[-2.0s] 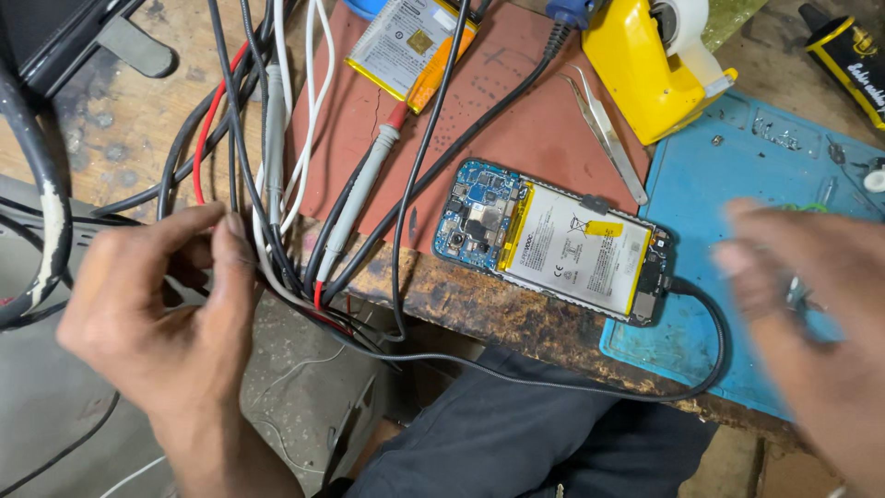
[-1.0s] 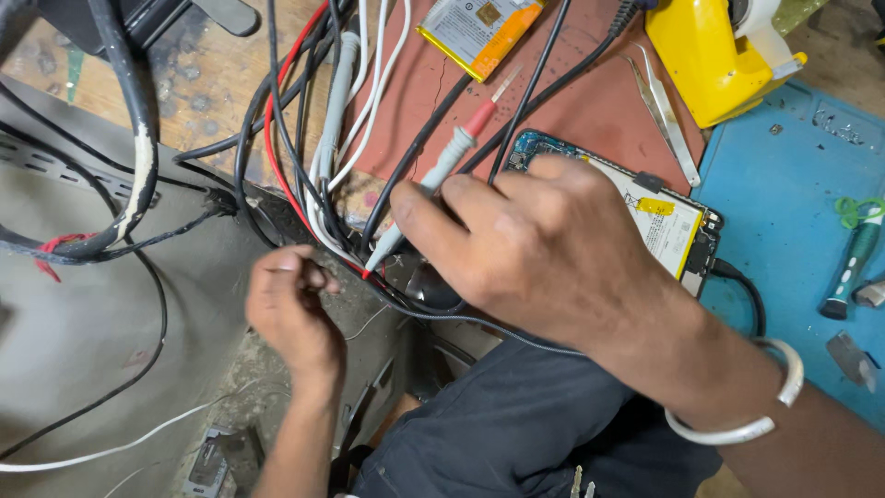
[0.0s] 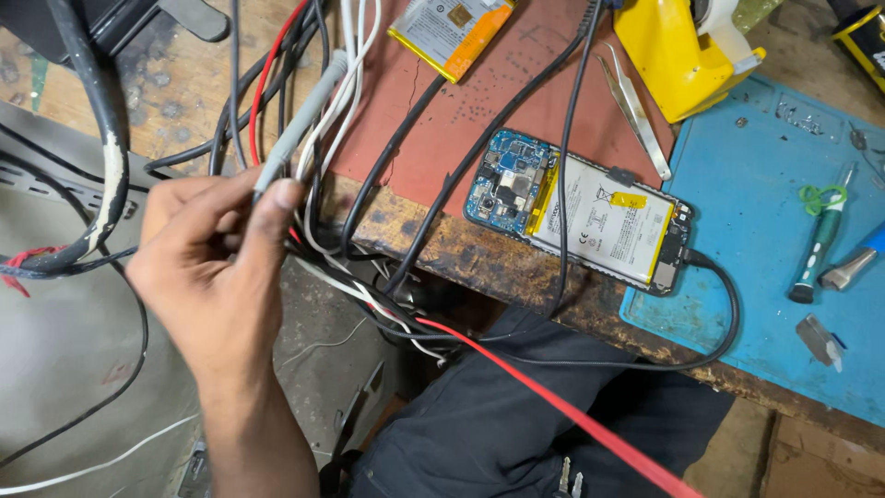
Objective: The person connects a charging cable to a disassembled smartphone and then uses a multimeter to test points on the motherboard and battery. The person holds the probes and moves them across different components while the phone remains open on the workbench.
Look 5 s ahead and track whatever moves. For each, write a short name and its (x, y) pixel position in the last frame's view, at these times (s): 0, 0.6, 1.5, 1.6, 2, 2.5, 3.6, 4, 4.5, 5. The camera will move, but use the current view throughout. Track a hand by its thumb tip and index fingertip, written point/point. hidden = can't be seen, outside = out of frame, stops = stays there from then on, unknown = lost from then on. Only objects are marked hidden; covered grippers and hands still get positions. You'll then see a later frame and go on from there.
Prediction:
red-tipped multimeter probe: (650, 396) (594, 366) (768, 362) (803, 355) (698, 285) (593, 246) (682, 239) (681, 254) (636, 284) (759, 296)
black-tipped multimeter probe: (297, 127) (329, 341) (732, 395) (778, 393) (633, 340) (536, 251) (431, 298) (504, 240) (564, 253) (556, 273)
disassembled smartphone: (578, 213) (578, 213) (578, 213) (578, 213) (578, 213) (578, 213) (589, 210) (597, 219) (587, 241) (664, 281)
thin black cable: (566, 152) (566, 152) (566, 152) (569, 138) (279, 69) (495, 83) stops
left hand: (284, 194)/(255, 173) (361, 417)/(344, 406) (637, 395)/(670, 340) (595, 342)/(644, 288) (369, 194)/(353, 157) (508, 265)/(529, 212) (457, 275)/(454, 258) (486, 260)/(455, 225) (530, 270)/(494, 226) (507, 297)/(470, 256)
right hand: (787, 395)/(813, 365) (559, 341)/(595, 316) (749, 339)/(716, 259) (761, 284)/(820, 264) (630, 272)/(674, 258) (547, 259)/(573, 218) (593, 280)/(680, 209) (593, 292)/(686, 230) (539, 306)/(646, 244) (818, 338)/(733, 253)

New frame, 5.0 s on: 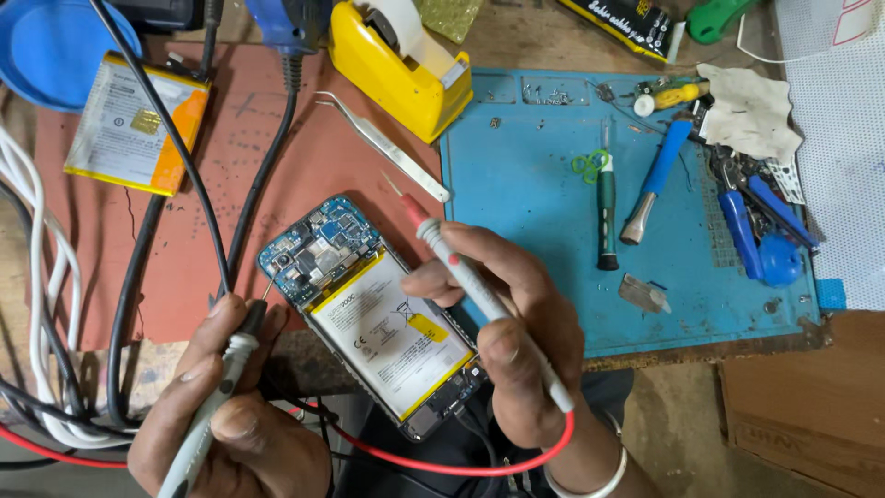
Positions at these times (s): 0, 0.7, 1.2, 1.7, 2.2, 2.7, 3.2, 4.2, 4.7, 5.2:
red-tipped multimeter probe: (484, 297) (489, 366) (591, 336) (446, 372) (419, 339) (603, 339) (407, 424) (423, 313) (433, 329) (431, 328)
black-tipped multimeter probe: (212, 404) (209, 424) (311, 420) (77, 438) outside (94, 456) outside (260, 406) (290, 401) (289, 397)
disassembled smartphone: (373, 318) (373, 318) (373, 318) (373, 329) (378, 307) (362, 303) stops
bunch of black, white and red cables: (42, 290) (42, 290) (42, 290) (42, 290) outside outside stops
thin black cable: (182, 152) (182, 152) (182, 152) outside (25, 152) (154, 177) stops
left hand: (228, 419)/(205, 374) (200, 420)/(176, 423) (313, 433)/(297, 410) (134, 433)/(107, 401) outside (151, 453)/(128, 404) (354, 466)/(325, 428) (309, 335)/(257, 326) (332, 338)/(278, 330) (315, 329)/(276, 309)
right hand: (497, 348)/(458, 260) (441, 339)/(443, 311) (552, 308)/(525, 272) (383, 398)/(421, 319) (358, 376)/(419, 295) (706, 423)/(578, 281) (378, 449)/(391, 446) (403, 300)/(397, 242) (367, 306)/(385, 274) (359, 312)/(383, 273)

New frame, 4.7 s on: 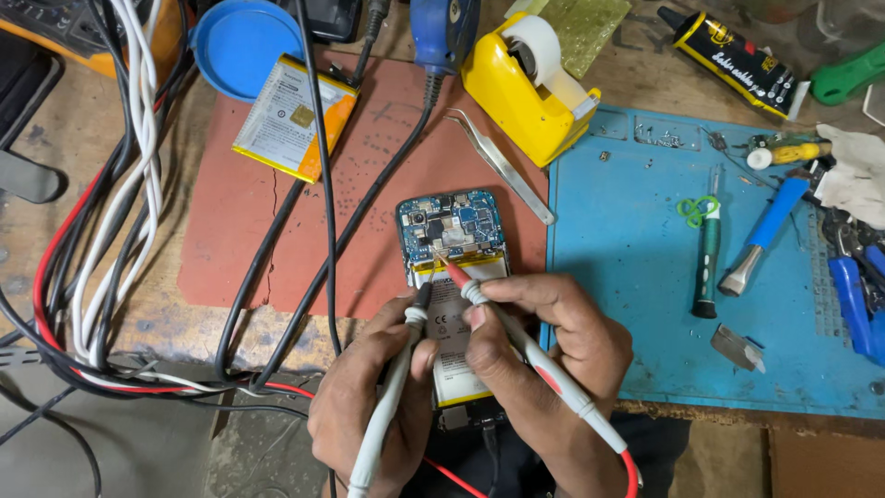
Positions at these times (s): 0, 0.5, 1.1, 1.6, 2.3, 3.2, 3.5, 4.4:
red-tipped multimeter probe: (532, 353) (531, 352) (526, 353) (525, 357) (529, 359) (541, 363) (553, 359) (551, 353)
left hand: (433, 342)/(389, 325) (419, 331)/(393, 306) (422, 332)/(394, 303) (419, 327)/(391, 302) (421, 327)/(396, 305) (415, 323)/(393, 302) stops
right hand: (472, 319)/(491, 291) (465, 323)/(490, 289) (463, 326)/(484, 288) (459, 330)/(480, 289) (464, 326)/(486, 291) (473, 323)/(501, 293) (493, 307)/(521, 286) (491, 297)/(519, 285)

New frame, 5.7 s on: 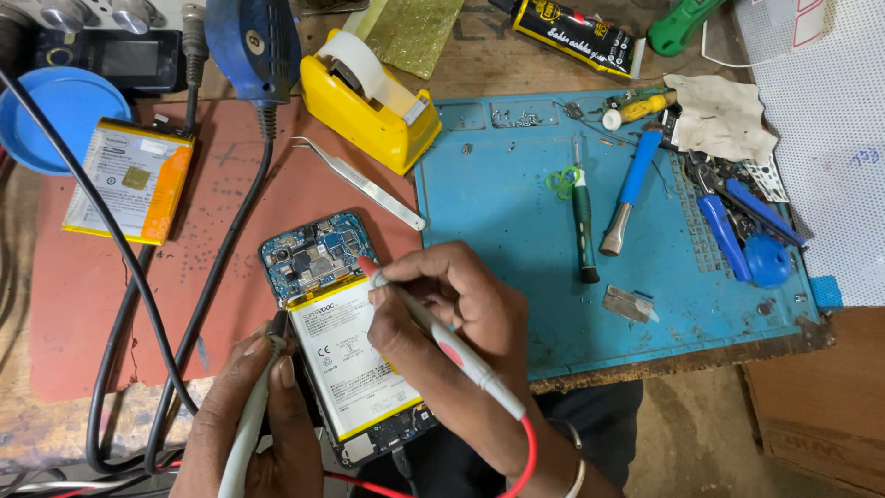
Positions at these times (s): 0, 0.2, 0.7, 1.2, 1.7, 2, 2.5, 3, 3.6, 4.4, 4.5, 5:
red-tipped multimeter probe: (442, 336) (441, 352) (441, 355) (440, 353) (438, 353) (437, 353) (434, 349) (443, 352) (419, 368) (412, 364) stops
right hand: (371, 304)/(388, 271) (377, 322)/(405, 284) (382, 333)/(401, 291) (376, 330)/(398, 290) (377, 329)/(393, 288) (376, 333)/(394, 289) (369, 337)/(392, 294) (377, 335)/(399, 290) (354, 360)/(372, 307) (350, 368)/(362, 306) stops

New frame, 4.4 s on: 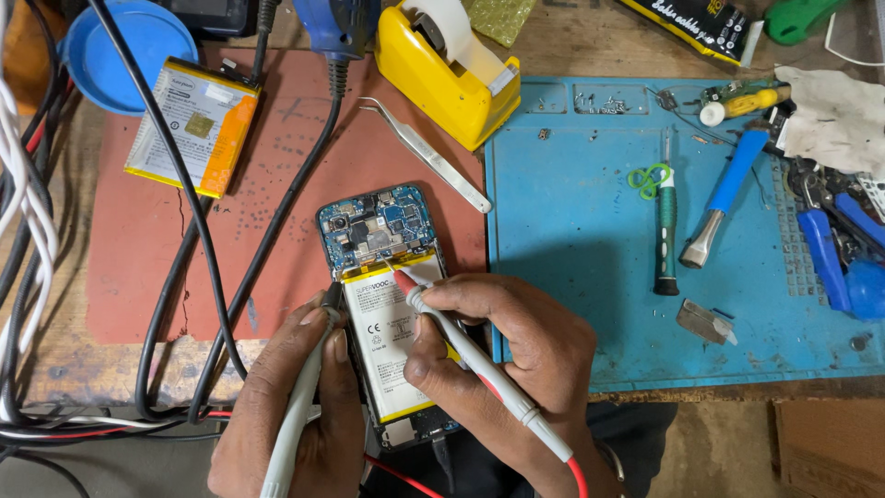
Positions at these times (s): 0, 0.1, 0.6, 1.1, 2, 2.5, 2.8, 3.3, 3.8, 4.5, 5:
red-tipped multimeter probe: (480, 362) (480, 362) (479, 363) (480, 362) (521, 355) (518, 355) (520, 356) (520, 356) (517, 357) (516, 347) (515, 348)
right hand: (409, 356)/(433, 294) (411, 356)/(431, 294) (412, 352)/(433, 294) (411, 352)/(435, 294) (452, 316)/(479, 281) (452, 315)/(479, 281) (448, 316)/(477, 281) (452, 315)/(479, 281) (453, 312)/(477, 281) (449, 310)/(479, 274) (450, 310)/(477, 271)

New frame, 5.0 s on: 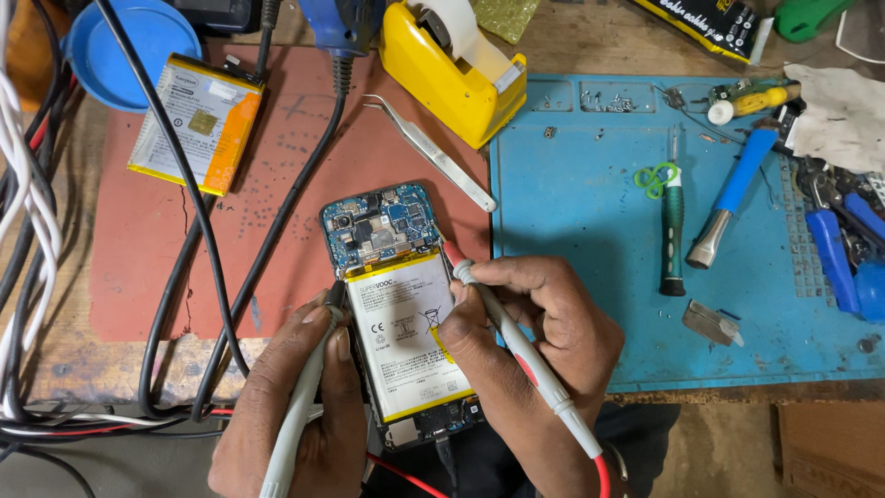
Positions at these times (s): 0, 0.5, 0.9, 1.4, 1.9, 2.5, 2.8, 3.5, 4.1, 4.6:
red-tipped multimeter probe: (520, 347) (519, 343) (516, 350) (524, 345) (568, 293) (564, 294) (564, 294) (565, 296) (548, 292) (544, 300)
right hand: (453, 309)/(481, 270) (452, 309)/(482, 270) (451, 315)/(482, 276) (459, 310)/(486, 272) (511, 264)/(507, 228) (501, 264)/(498, 233) (500, 264)/(498, 233) (502, 263)/(499, 228) (488, 269)/(491, 225) (480, 279)/(485, 238)

